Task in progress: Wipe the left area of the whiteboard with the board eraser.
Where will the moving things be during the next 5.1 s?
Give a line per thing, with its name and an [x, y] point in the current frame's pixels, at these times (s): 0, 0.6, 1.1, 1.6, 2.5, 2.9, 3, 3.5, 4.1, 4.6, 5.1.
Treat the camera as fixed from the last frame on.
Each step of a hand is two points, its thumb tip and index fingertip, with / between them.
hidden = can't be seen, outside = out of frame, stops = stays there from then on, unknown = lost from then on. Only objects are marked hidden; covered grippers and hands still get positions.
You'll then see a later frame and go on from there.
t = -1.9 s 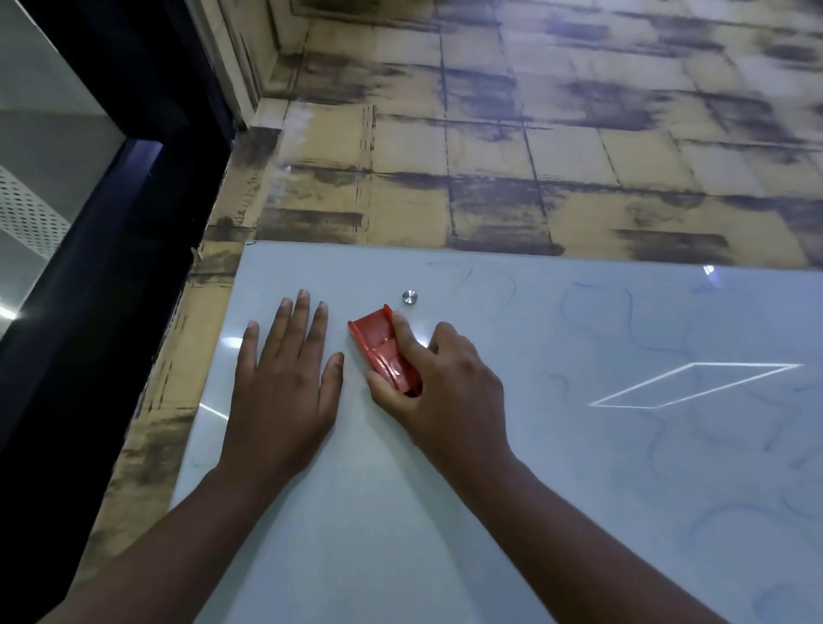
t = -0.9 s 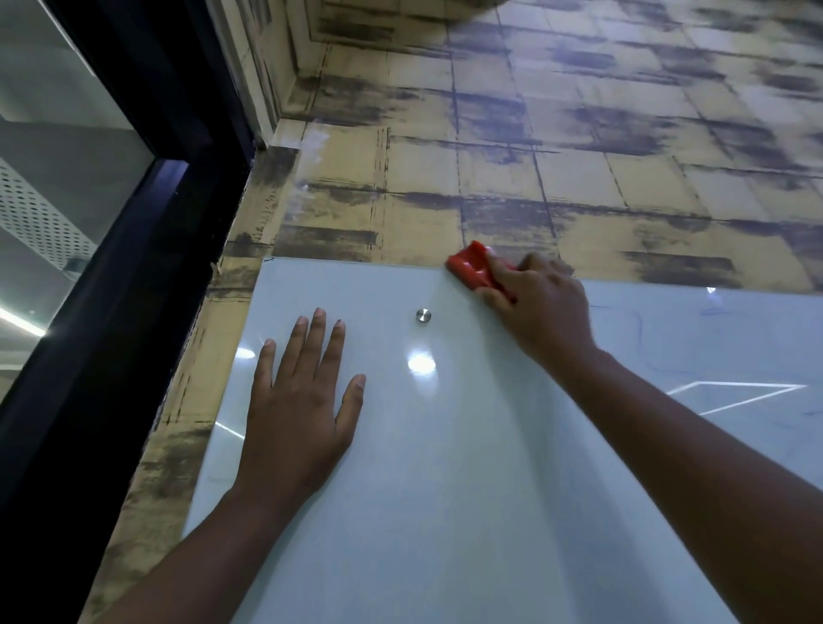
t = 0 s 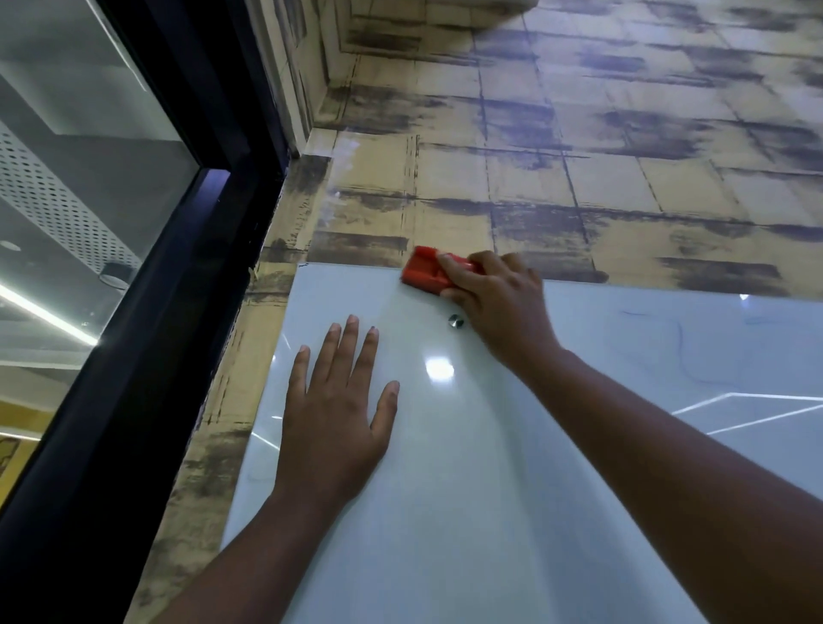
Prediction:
red board eraser: [441, 274] [586, 346] [616, 373] [652, 328] [699, 348] [645, 430] [669, 427] [723, 462] [738, 514] outside outside
left hand: [385, 383]/[365, 329] [420, 390]/[394, 333] [502, 419]/[481, 364] [499, 425]/[478, 369] [504, 435]/[479, 377] [516, 487]/[486, 420] [514, 512]/[489, 440] [519, 559]/[491, 480] outside/[488, 567] outside/[486, 592] outside
right hand: [451, 286]/[448, 250] [594, 366]/[591, 334] [642, 388]/[629, 354] [653, 337]/[660, 307] [687, 340]/[713, 315] [647, 450]/[657, 400] [669, 445]/[675, 397] [709, 496]/[718, 448] [748, 550]/[756, 493] outside outside

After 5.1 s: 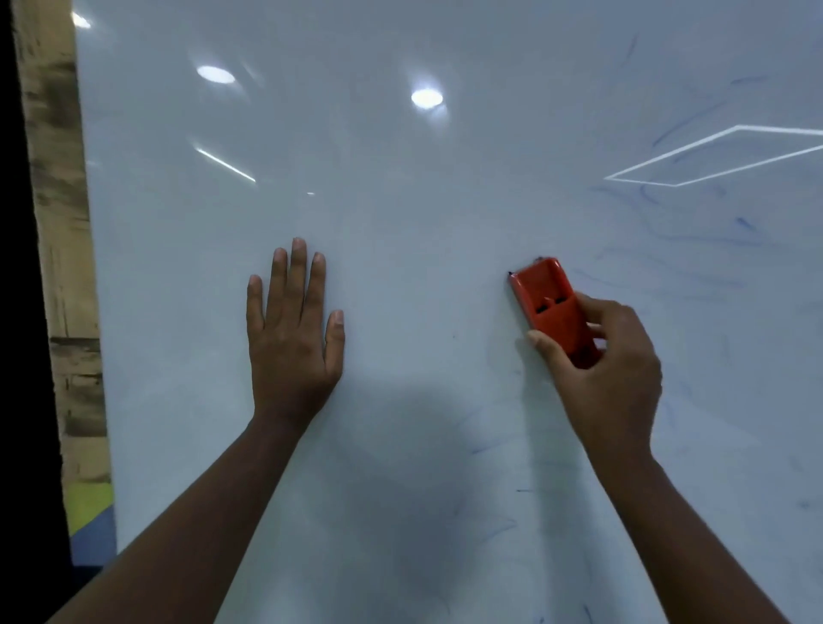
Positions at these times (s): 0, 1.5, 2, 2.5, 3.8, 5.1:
red board eraser: [554, 313] [406, 504] [513, 493] [377, 575] [534, 573] outside
left hand: [326, 310]/[304, 256] [334, 393]/[307, 348] [333, 399]/[307, 355] [335, 404]/[309, 362] [345, 483]/[319, 441] [352, 541]/[329, 500]
right hand: [534, 334]/[575, 305] [400, 534]/[426, 485] [493, 492]/[532, 486] [371, 598]/[402, 555] [518, 587]/[550, 585] outside

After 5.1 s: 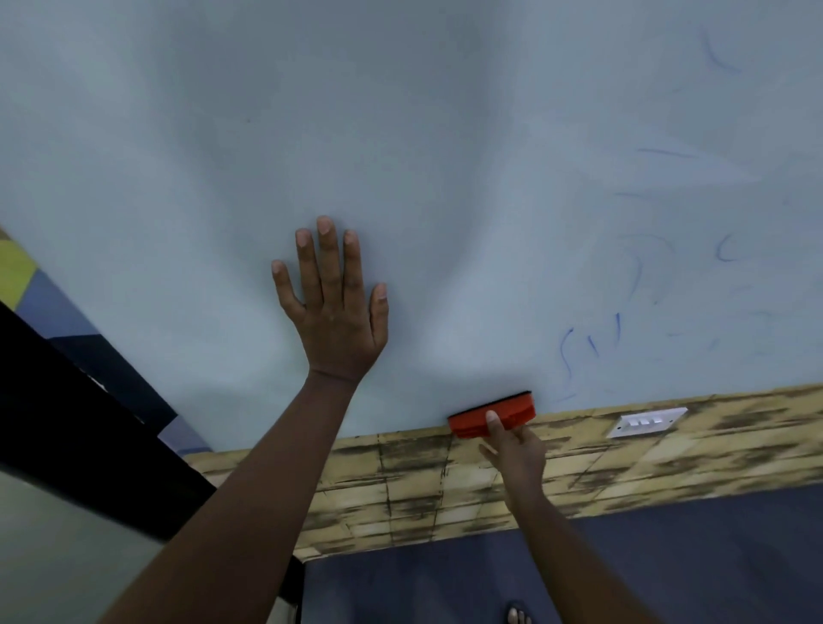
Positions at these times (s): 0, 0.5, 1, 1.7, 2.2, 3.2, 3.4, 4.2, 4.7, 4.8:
red board eraser: [492, 414] [415, 418] [507, 365] [499, 406] [562, 384] [610, 343] [633, 378] [601, 297] [763, 227] [658, 238]
left hand: [371, 278]/[334, 230] [374, 288]/[339, 242] [376, 302]/[343, 258] [382, 320]/[350, 279] [471, 326]/[474, 282] [504, 331]/[505, 287] [504, 333]/[504, 291] [503, 344]/[502, 299] [498, 326]/[489, 284] [490, 308]/[480, 265]
right hand: [492, 417]/[494, 426] [419, 421]/[421, 422] [512, 363]/[508, 374] [509, 389]/[506, 393] [572, 377]/[563, 383] [603, 344]/[621, 340] [654, 370]/[637, 378] [589, 317]/[630, 268] [738, 231]/[783, 213] [638, 256]/[688, 214]

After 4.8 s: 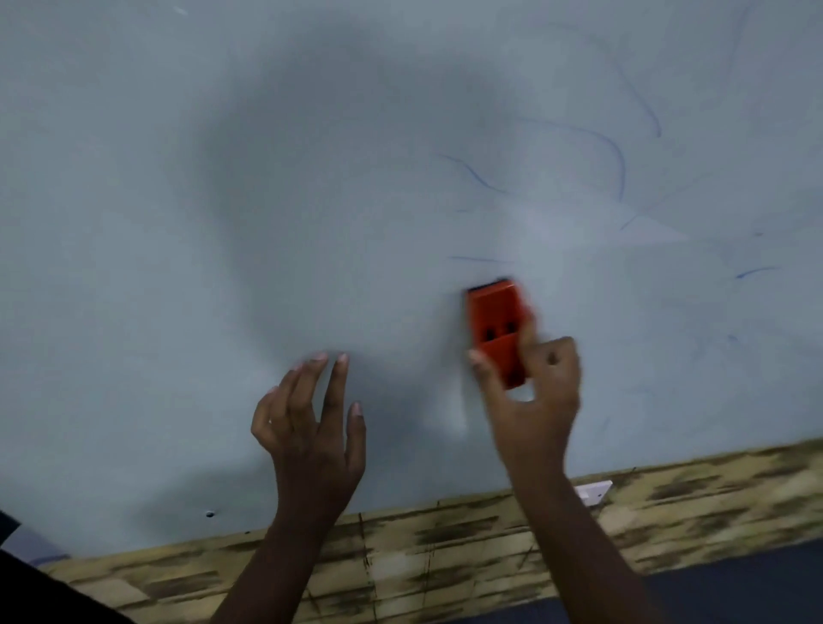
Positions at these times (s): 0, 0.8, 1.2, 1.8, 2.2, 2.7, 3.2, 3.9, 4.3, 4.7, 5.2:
red board eraser: [499, 333] [682, 249] [417, 293] [709, 163] [453, 178] [619, 59] outside outside outside outside outside
left hand: [348, 401]/[332, 358] [318, 242]/[266, 173] [314, 249]/[266, 180] [315, 253]/[274, 182] [316, 254]/[271, 187] [308, 202]/[249, 136] outside outside outside outside outside
right hand: [479, 351]/[526, 310] [690, 242]/[704, 230] [399, 326]/[438, 253] [714, 147]/[747, 125] [430, 207]/[486, 125] [605, 67]/outside outside outside outside outside unknown

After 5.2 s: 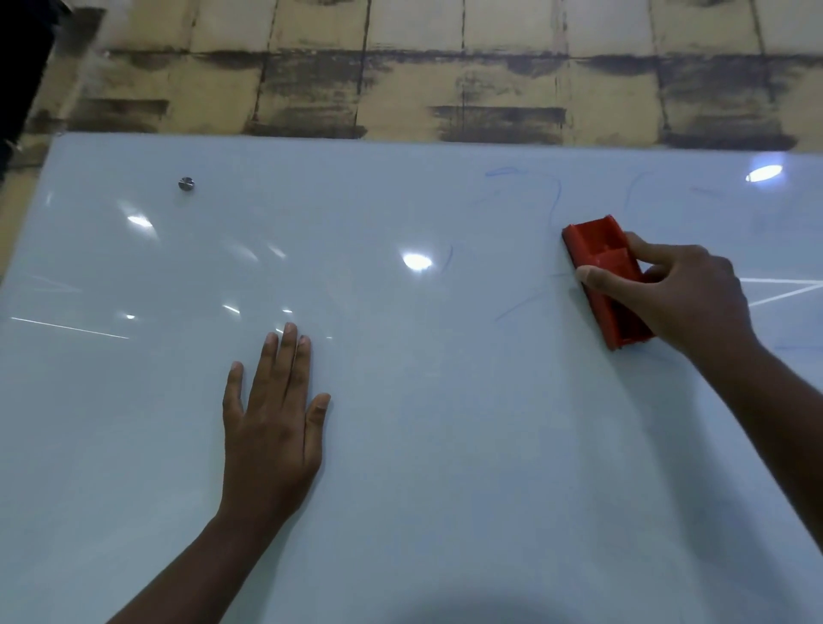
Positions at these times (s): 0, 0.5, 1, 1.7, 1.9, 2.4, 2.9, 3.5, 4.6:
red board eraser: [610, 279] [402, 340] [640, 244] [389, 200] [511, 164] [747, 201] [557, 244] [787, 232] [789, 290]
left hand: [311, 395]/[293, 341] [314, 323]/[306, 295] [351, 268]/[336, 224] [347, 268]/[337, 224] [349, 268]/[340, 224] [403, 277]/[379, 226] [494, 313]/[472, 265] [495, 321]/[472, 272] [509, 410]/[479, 348]
right hand: [584, 267]/[620, 233] [391, 356]/[406, 289] [628, 228]/[684, 203] [395, 201]/[427, 159] [513, 168]/[558, 139] [737, 192]/[787, 188] [563, 255]/[582, 201] [763, 229]/[805, 187] [779, 278]/[810, 240]

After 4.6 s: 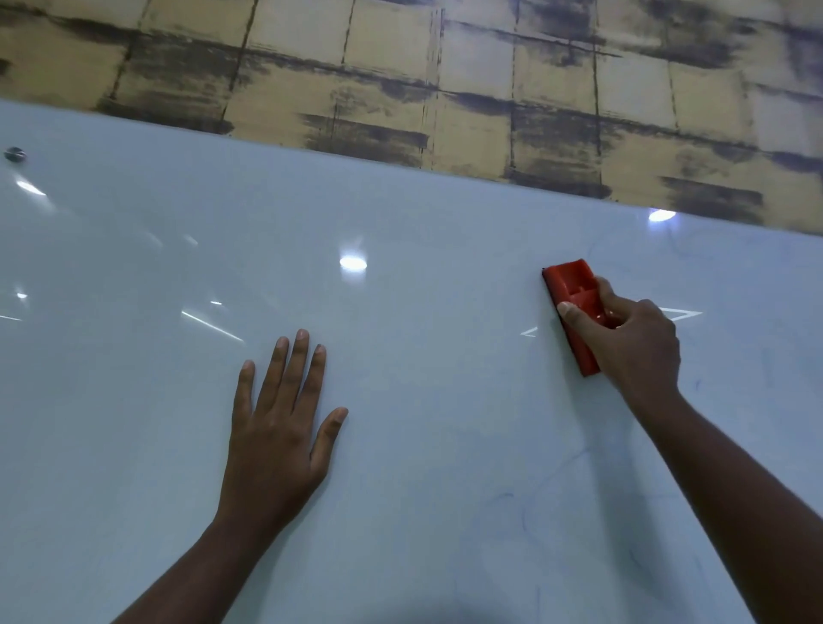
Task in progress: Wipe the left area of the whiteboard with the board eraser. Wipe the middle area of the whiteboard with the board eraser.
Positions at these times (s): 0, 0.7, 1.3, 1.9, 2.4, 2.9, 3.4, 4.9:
red board eraser: [580, 314] [475, 402] [526, 472] [576, 489] [470, 572] [569, 578] outside outside
left hand: [330, 408]/[309, 348] [309, 449]/[305, 393] [316, 484]/[302, 426] [309, 550]/[295, 488] [313, 583]/[293, 518] [307, 620]/[286, 553] outside/[284, 601] outside
right hand: [569, 303]/[600, 274] [484, 414]/[501, 365] [506, 498]/[532, 449] [569, 510]/[601, 461] [458, 595]/[489, 534] [564, 616]/[596, 552] outside outside

